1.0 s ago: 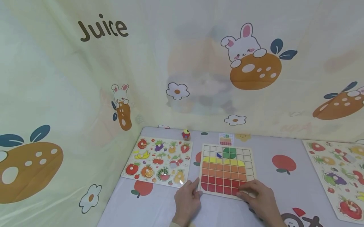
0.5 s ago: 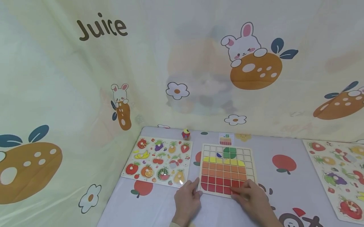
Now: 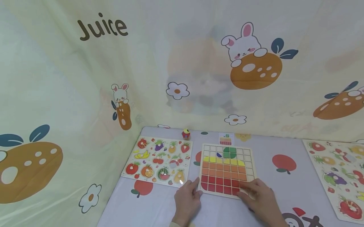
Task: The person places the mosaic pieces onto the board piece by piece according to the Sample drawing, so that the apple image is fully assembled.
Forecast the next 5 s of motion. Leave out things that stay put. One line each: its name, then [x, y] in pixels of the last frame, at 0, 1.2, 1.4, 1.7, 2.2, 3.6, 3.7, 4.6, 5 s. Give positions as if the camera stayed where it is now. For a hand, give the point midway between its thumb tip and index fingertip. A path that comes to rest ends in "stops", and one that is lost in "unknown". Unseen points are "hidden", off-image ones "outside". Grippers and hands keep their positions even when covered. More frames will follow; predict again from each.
red quarter-circle mosaic piece: [299, 211] [299, 213] [295, 212] [290, 210] hidden [250, 188] [248, 189] [244, 193] [244, 193]
right hand: [244, 186] [292, 207] unknown

